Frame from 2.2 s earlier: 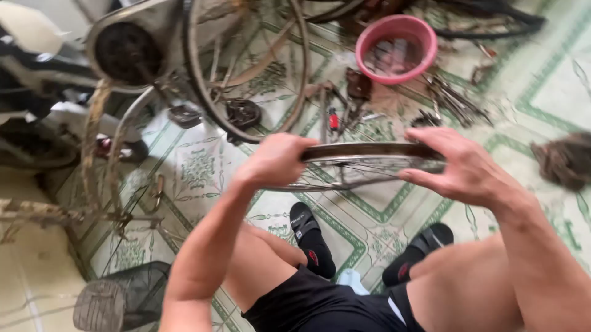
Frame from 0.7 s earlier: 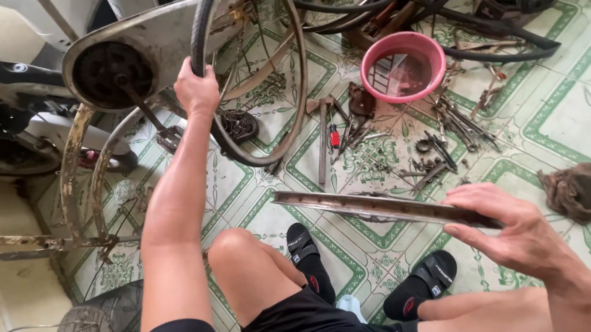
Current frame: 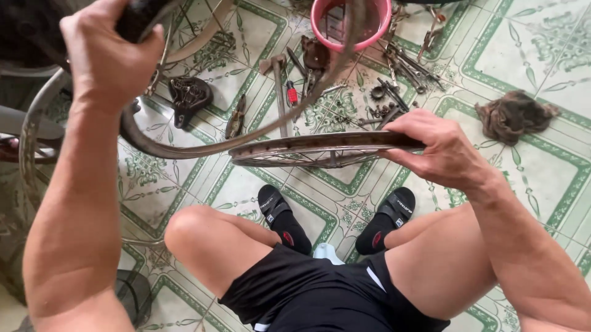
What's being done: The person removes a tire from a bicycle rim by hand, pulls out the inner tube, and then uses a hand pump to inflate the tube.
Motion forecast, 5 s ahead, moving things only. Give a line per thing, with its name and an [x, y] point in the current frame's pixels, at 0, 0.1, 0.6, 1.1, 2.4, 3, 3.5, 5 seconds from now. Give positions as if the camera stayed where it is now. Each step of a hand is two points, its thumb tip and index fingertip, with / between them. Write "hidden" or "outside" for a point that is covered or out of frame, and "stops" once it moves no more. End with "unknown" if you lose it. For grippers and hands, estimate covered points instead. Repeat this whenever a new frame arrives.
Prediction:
spoked metal bicycle wheel rim: [331, 150] [335, 151] [334, 165] [298, 160] [277, 154] [283, 150] [290, 145] [297, 143]
black bicycle tire: [242, 57] [262, 67] [308, 108] [297, 107] [299, 101] [304, 112] [294, 116] [296, 129]
left hand: [147, 27]/[150, 2] [170, 39]/[173, 20] [253, 94]/[246, 83] [229, 81]/[223, 86] [231, 83]/[232, 91] [234, 95]/[228, 99] [241, 135]/[236, 95] [239, 148]/[245, 128]
right hand: [387, 154]/[387, 132] [388, 154]/[388, 132] [393, 150]/[397, 124] [354, 142]/[348, 116] [314, 139]/[301, 115] [310, 124]/[304, 101] [307, 112]/[312, 90] [311, 104]/[310, 77]

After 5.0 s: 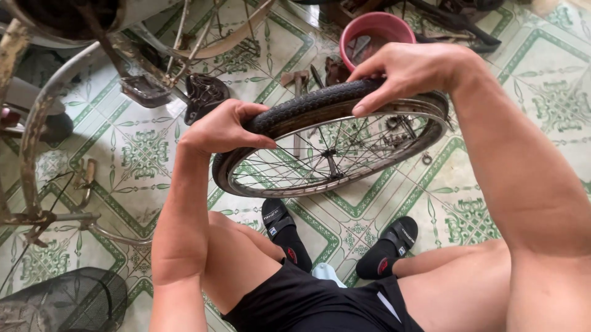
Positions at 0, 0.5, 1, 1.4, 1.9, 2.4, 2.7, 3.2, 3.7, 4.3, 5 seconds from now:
spoked metal bicycle wheel rim: [331, 150] [333, 149] [336, 149] [340, 150] [330, 140] [315, 136] [319, 137] [322, 137] [322, 135] [319, 134] [325, 124]
black bicycle tire: [330, 136] [331, 136] [334, 137] [337, 142] [326, 128] [312, 124] [322, 126] [324, 127] [323, 127] [321, 125] [327, 120]
left hand: [273, 147]/[280, 128] [271, 142]/[274, 130] [271, 145]/[275, 130] [315, 147]/[322, 116] [267, 132]/[264, 118] [283, 128]/[278, 91] [313, 131]/[316, 102] [292, 128]/[289, 109] [291, 123]/[291, 105] [300, 124]/[304, 101] [304, 82]/[264, 63]
right hand: [355, 114]/[351, 89] [351, 122]/[355, 103] [349, 128]/[350, 108] [351, 138]/[352, 121] [399, 126]/[387, 108] [400, 151]/[383, 132] [385, 160]/[374, 144] [378, 161]/[379, 148] [379, 158]/[380, 145] [376, 150]/[371, 138] [320, 158]/[328, 144]

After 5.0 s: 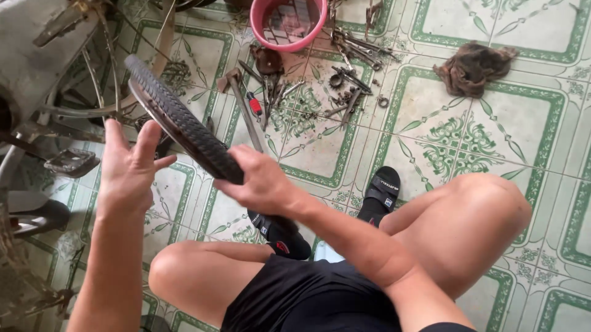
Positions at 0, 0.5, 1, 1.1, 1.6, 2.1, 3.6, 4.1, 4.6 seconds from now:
spoked metal bicycle wheel rim: [208, 152] [201, 147] [169, 135] [167, 129] [149, 151] [144, 138] [193, 147] [184, 144] [182, 146]
black bicycle tire: [208, 148] [195, 145] [155, 131] [152, 126] [124, 150] [126, 141] [187, 138] [179, 136] [176, 138]
thin metal tire lever: [266, 106] [266, 106] [266, 106] [266, 106] [256, 97] [262, 100] [269, 159] [171, 227] [147, 186]
left hand: [151, 127]/[124, 116] [167, 122]/[121, 84] [100, 105]/[87, 92] [96, 110]/[85, 100] [68, 161]/[60, 152] [77, 144]/[64, 138] [136, 120]/[117, 98] [117, 134]/[90, 104] [117, 125]/[94, 100]
right hand: [216, 189]/[224, 168] [163, 202]/[180, 160] [299, 140]/[302, 139] [303, 135]/[305, 134] [266, 117]/[275, 116] [278, 116]/[283, 113] [313, 139]/[310, 115] [260, 175]/[238, 153] [227, 155]/[223, 131]

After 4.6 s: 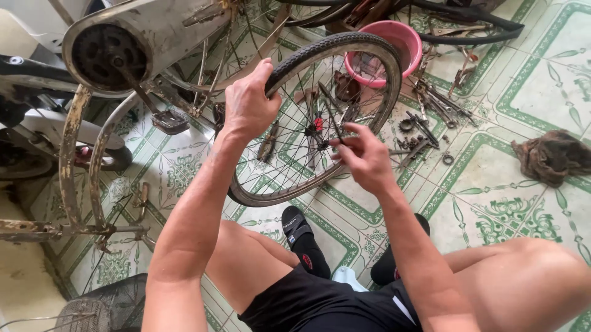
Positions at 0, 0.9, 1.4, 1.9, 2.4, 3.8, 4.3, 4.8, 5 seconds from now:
spoked metal bicycle wheel rim: [314, 125] [303, 128] [303, 129] [306, 126] [310, 129] [305, 137] [301, 138] [295, 137] [298, 134]
black bicycle tire: [312, 118] [303, 120] [304, 122] [306, 117] [310, 122] [308, 128] [303, 129] [302, 126] [307, 123]
thin metal tire lever: [340, 136] [303, 123] [319, 74] [309, 160] [342, 120] [382, 103] [368, 101] [384, 78] [373, 76]
left hand: [275, 92]/[271, 69] [277, 92]/[273, 79] [287, 97]/[278, 77] [276, 96]/[268, 88] [276, 102]/[273, 84] [330, 79]/[331, 55] [337, 94]/[328, 65] [343, 99]/[330, 84] [319, 118]/[311, 76]
right hand: [342, 146]/[344, 126] [312, 125]/[309, 108] [319, 55]/[314, 73] [314, 155]/[312, 143] [339, 114]/[336, 108] [373, 93]/[366, 87] [378, 105]/[367, 97] [363, 84]/[374, 70] [360, 93]/[359, 76]

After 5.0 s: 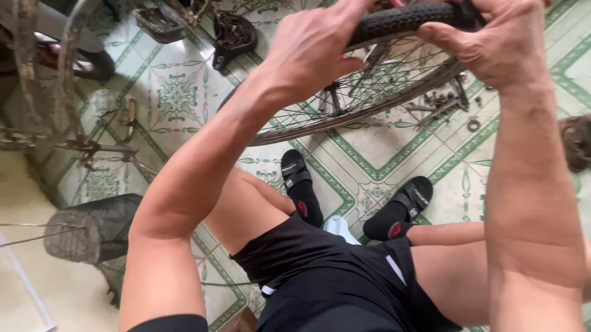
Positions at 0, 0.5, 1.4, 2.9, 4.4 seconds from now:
spoked metal bicycle wheel rim: [332, 81] [349, 81] [352, 83] [359, 85] [377, 97]
black bicycle tire: [346, 68] [361, 68] [366, 73] [365, 76] [384, 91]
thin metal tire lever: [473, 11] [498, 16] [499, 41] [485, 60] [524, 64]
left hand: [363, 64]/[367, 1] [260, 106]/[253, 77] [248, 91]/[248, 60] [240, 88]/[242, 68] [372, 79]/[366, 40]
right hand: [428, 36]/[433, 10] [445, 39]/[457, 29] [465, 70]/[482, 40] [456, 87]/[478, 56] [484, 92]/[503, 61]

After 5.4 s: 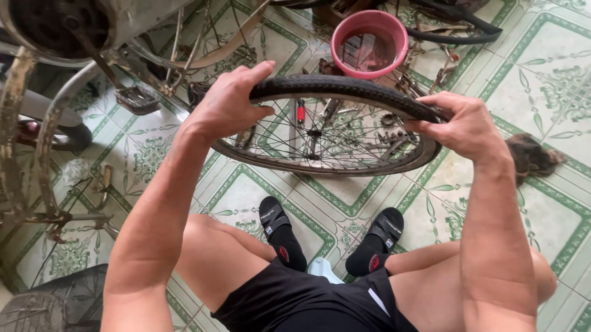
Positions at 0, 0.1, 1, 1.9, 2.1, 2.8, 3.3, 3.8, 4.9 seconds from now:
spoked metal bicycle wheel rim: [316, 131] [313, 133] [318, 148] [339, 149] [346, 145] [348, 147] [358, 146] [377, 141] [413, 147]
black bicycle tire: [321, 124] [317, 127] [325, 144] [344, 146] [350, 141] [356, 143] [364, 143] [382, 136] [420, 143]
thin metal tire lever: [427, 101] [421, 99] [369, 105] [350, 110] [370, 100] [385, 107] [376, 108] [404, 102] [453, 106]
left hand: [271, 112]/[275, 68] [270, 110]/[271, 75] [300, 136]/[309, 106] [304, 145]/[314, 115] [286, 140]/[283, 125] [294, 143]/[299, 127] [292, 150]/[294, 119] [307, 148]/[317, 125] [308, 157]/[319, 144]
right hand: [409, 128]/[410, 109] [404, 125]/[412, 95] [360, 133]/[357, 106] [359, 134]/[352, 109] [369, 132]/[373, 100] [384, 137]/[386, 104] [376, 138]/[377, 111] [406, 123]/[408, 104] [453, 135]/[452, 111]

